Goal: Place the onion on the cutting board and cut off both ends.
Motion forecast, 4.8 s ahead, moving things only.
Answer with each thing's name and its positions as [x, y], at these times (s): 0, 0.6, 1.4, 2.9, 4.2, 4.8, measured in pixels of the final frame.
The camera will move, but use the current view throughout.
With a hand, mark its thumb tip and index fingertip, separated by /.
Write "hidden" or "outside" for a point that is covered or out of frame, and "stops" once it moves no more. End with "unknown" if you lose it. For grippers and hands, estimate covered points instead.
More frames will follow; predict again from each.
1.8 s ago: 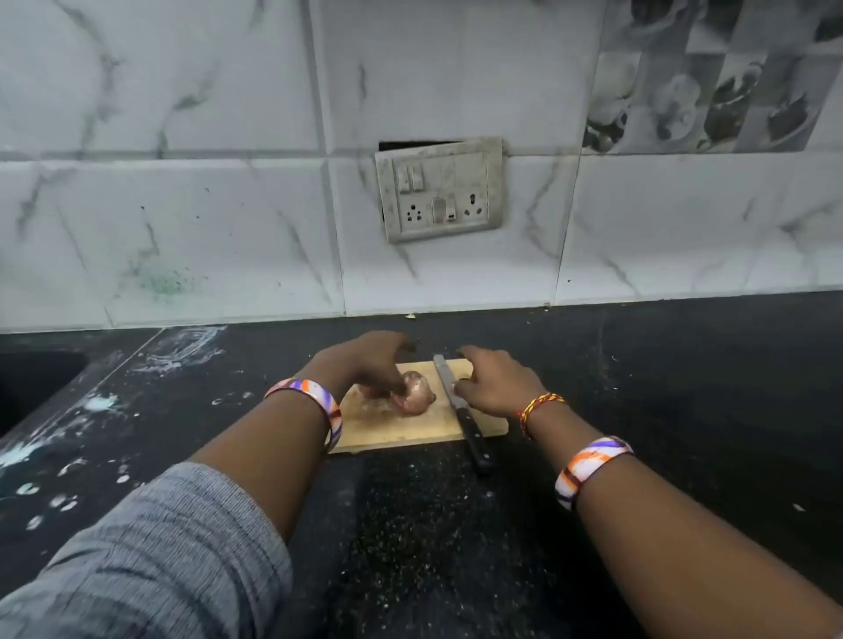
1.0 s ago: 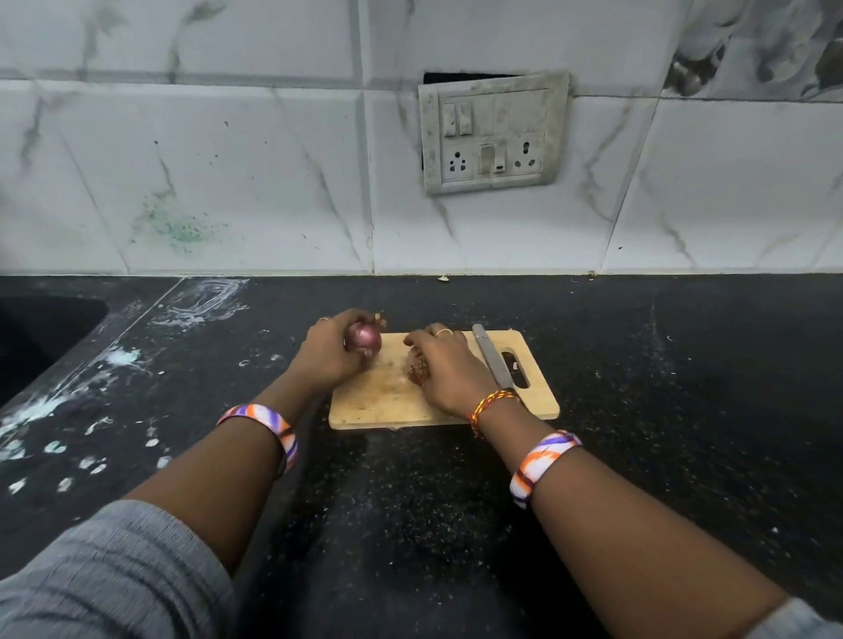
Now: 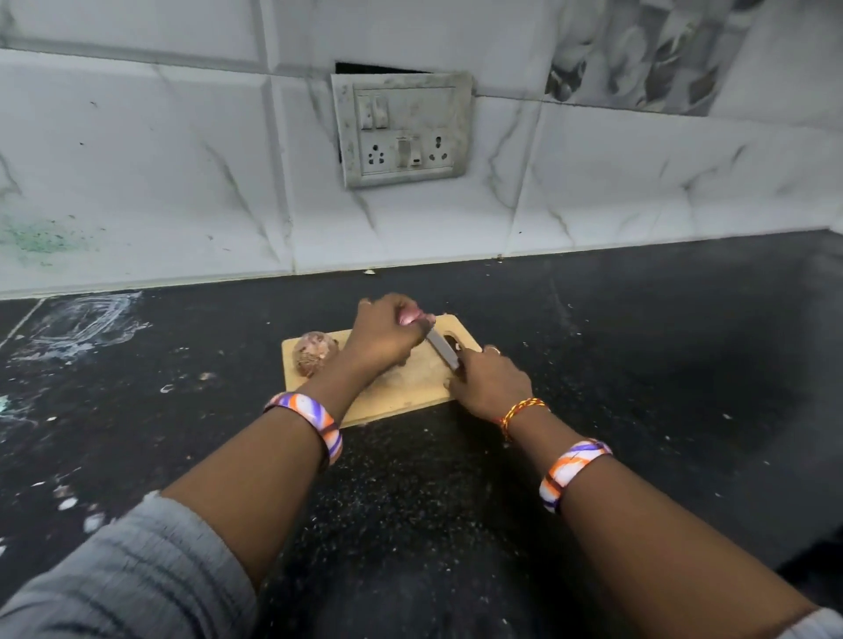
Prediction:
small purple onion: [412, 318] [402, 348] [393, 349] stops
black-handled knife: [452, 360] [462, 360] [451, 367] [442, 361] [435, 366] [443, 367]
left hand: [432, 319]/[422, 309] [402, 359]/[401, 321] [401, 371]/[384, 326] [393, 365]/[386, 330] [398, 362]/[385, 322] [398, 358]/[384, 323]
right hand: [448, 378]/[460, 360] [464, 358]/[455, 381] [449, 374]/[439, 330] [438, 400]/[427, 334] [439, 399]/[421, 345] [450, 407]/[432, 355]

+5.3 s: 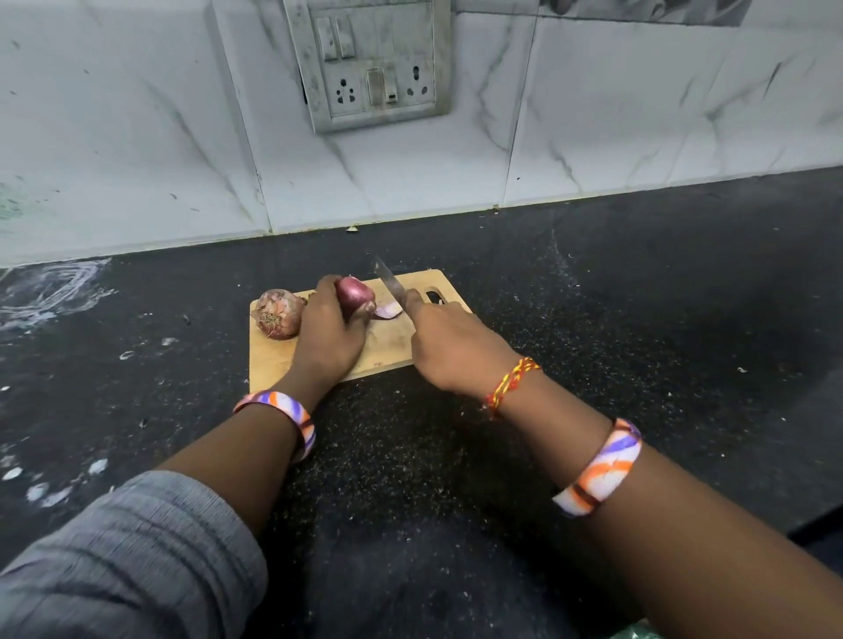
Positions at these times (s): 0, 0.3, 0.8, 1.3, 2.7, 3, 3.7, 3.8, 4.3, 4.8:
black-handled knife: [402, 296] [391, 335] [423, 329] [433, 329] [386, 314] [383, 320] [419, 318] [417, 311] [423, 311] [407, 333]
left hand: [365, 306]/[342, 277] [357, 301]/[355, 270] [366, 310]/[352, 296] [382, 319]/[361, 278] [362, 310]/[352, 276] [357, 310]/[347, 276] [356, 302]/[343, 283] [367, 304]/[347, 284] [380, 312]/[361, 281] [337, 299]/[345, 269]
right hand: [422, 334]/[400, 285] [410, 371]/[391, 316] [449, 370]/[428, 312] [456, 375]/[440, 316] [407, 365]/[387, 306] [408, 385]/[389, 314] [445, 379]/[427, 306] [446, 373]/[425, 300] [445, 361]/[428, 297] [431, 361]/[409, 318]

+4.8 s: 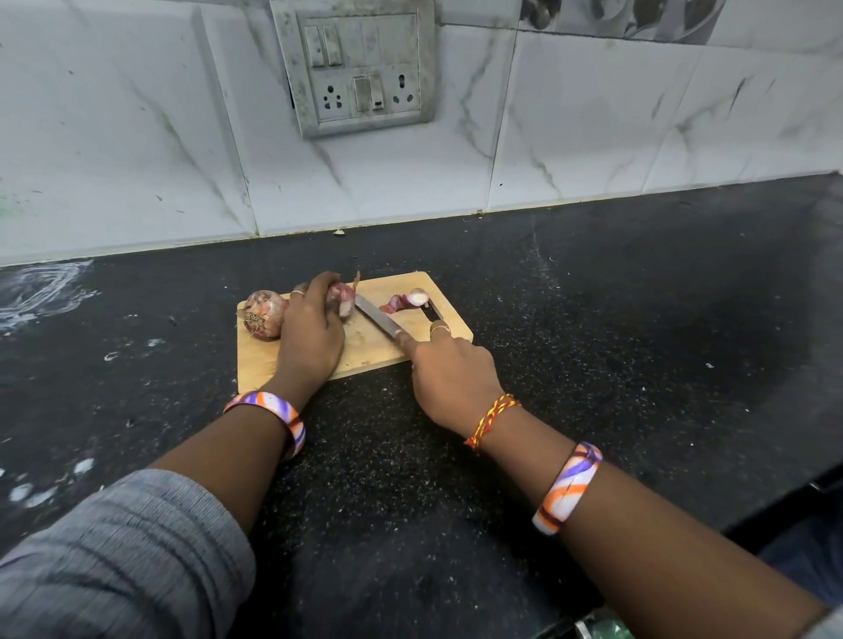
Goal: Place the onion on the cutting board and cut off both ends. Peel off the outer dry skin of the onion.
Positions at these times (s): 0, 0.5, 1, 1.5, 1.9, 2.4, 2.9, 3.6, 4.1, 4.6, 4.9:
left hand: [325, 300]/[332, 270] [311, 280]/[328, 281] [321, 293]/[340, 281] [333, 303]/[340, 287] [324, 299]/[331, 293] [333, 307]/[333, 283] [331, 306]/[334, 297] [320, 309]/[322, 308] [329, 299]/[323, 294] [315, 307]/[322, 303] [308, 302]/[311, 298]
right hand: [417, 359]/[396, 318] [409, 353]/[403, 304] [333, 312]/[340, 282] [326, 329]/[342, 291] [337, 329]/[343, 288] [346, 324]/[354, 289] [344, 331]/[347, 290] [339, 338]/[337, 296] [348, 325]/[357, 289] [338, 318]/[342, 288] [335, 319]/[338, 285]

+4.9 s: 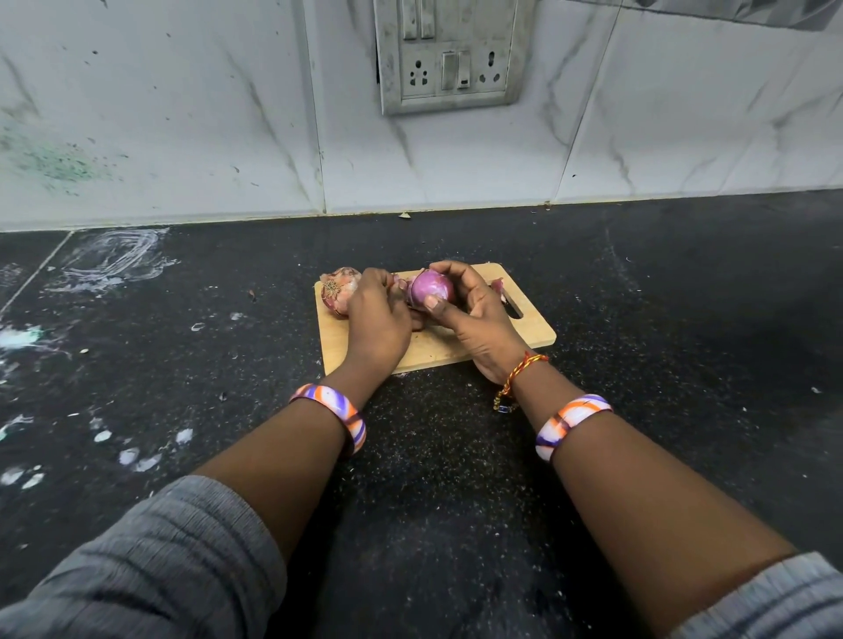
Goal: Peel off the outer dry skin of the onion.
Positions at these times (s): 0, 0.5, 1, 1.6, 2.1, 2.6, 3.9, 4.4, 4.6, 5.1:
small purple onion: [431, 289] [440, 296] [438, 287] [432, 298] [435, 298] [436, 292] [436, 293] [443, 285] [443, 292] [447, 296]
left hand: [392, 288]/[395, 284] [404, 294]/[415, 291] [392, 263]/[401, 280] [389, 287]/[393, 280] [384, 296]/[392, 278] [384, 298]/[409, 287] [408, 294]/[402, 298] [432, 281]/[432, 291] [423, 293]/[427, 304] [403, 303]/[420, 290]
right hand: [422, 307]/[426, 273] [422, 310]/[432, 277] [428, 295]/[430, 270] [421, 315]/[429, 281] [417, 307]/[428, 278] [443, 280]/[427, 282] [441, 269]/[424, 280] [459, 257]/[431, 282] [444, 262]/[436, 282] [431, 280]/[439, 277]

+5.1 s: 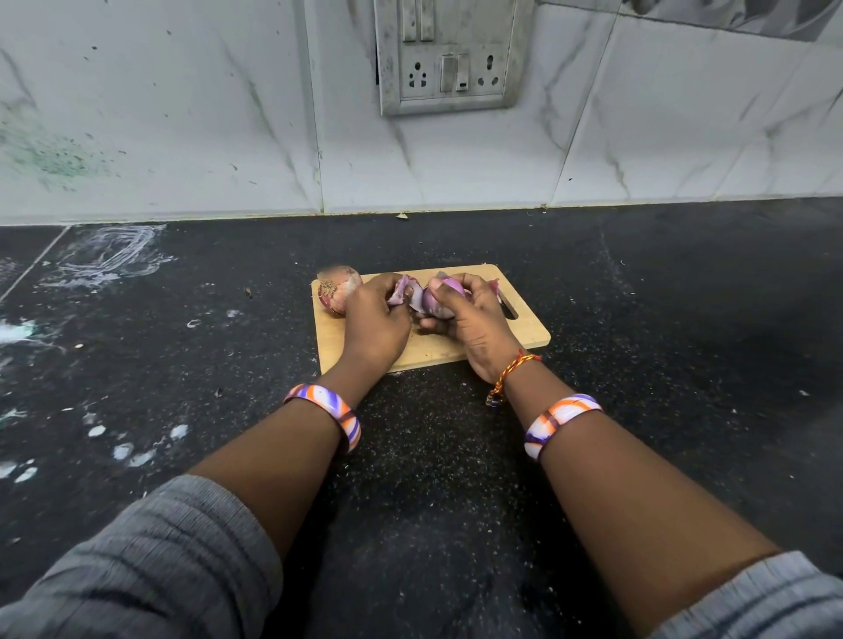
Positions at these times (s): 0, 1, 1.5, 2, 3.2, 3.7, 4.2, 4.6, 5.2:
left hand: [399, 302]/[416, 290] [422, 297]/[424, 278] [411, 292]/[412, 290] [395, 285]/[419, 292] [403, 287]/[414, 289] [400, 290]/[399, 288] [428, 229]/[435, 249] [505, 218]/[527, 254] [490, 239]/[491, 240]
right hand: [428, 280]/[436, 278] [438, 271]/[417, 288] [424, 280]/[409, 286] [456, 275]/[431, 283] [417, 310]/[427, 262] [443, 318]/[460, 252] [520, 255]/[532, 218] [505, 260]/[493, 236] [501, 254]/[489, 245]

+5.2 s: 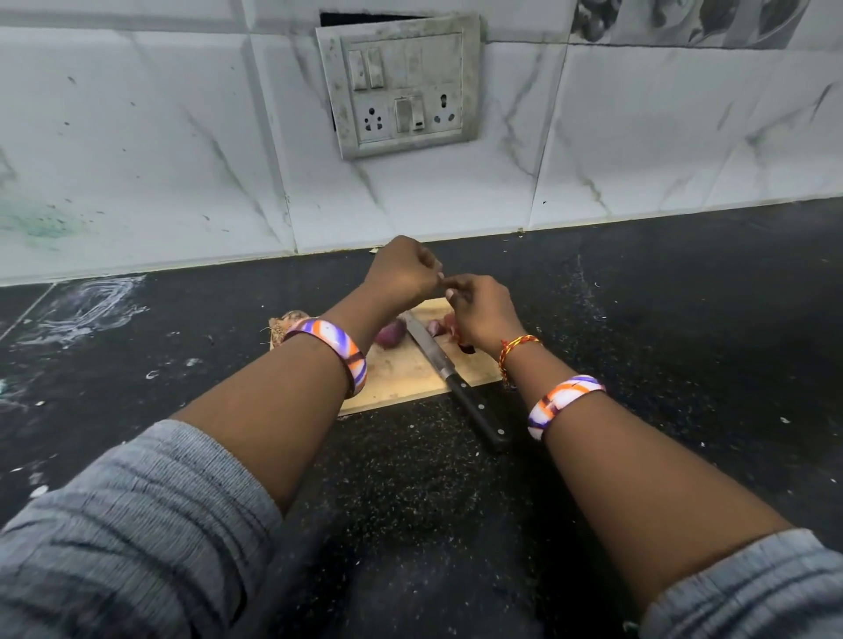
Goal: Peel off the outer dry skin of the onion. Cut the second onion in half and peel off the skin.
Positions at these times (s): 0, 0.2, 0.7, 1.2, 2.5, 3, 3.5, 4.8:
small purple onion: [390, 332] [390, 332] [388, 319] [386, 300] [391, 330] stops
brownish onion with dry skin: [287, 328] [287, 328] [287, 328] [287, 328] [305, 335] [320, 333] [332, 346] [341, 341]
black-handled knife: [450, 377] [450, 377] [450, 377] [450, 377] hidden [441, 364] [435, 329] [375, 372]
left hand: [435, 276]/[440, 275] [396, 284]/[399, 273] [387, 344]/[393, 294] [372, 276]/[400, 301] [317, 346]/[306, 312] [339, 347]/[325, 306] [350, 365]/[329, 309] [342, 362]/[337, 319]
right hand: [452, 289]/[443, 280] [467, 278]/[455, 265] [444, 293]/[432, 286] [445, 303]/[435, 293] [393, 349]/[392, 297] [425, 382]/[450, 351] [441, 381]/[443, 353] [405, 426]/[377, 349]

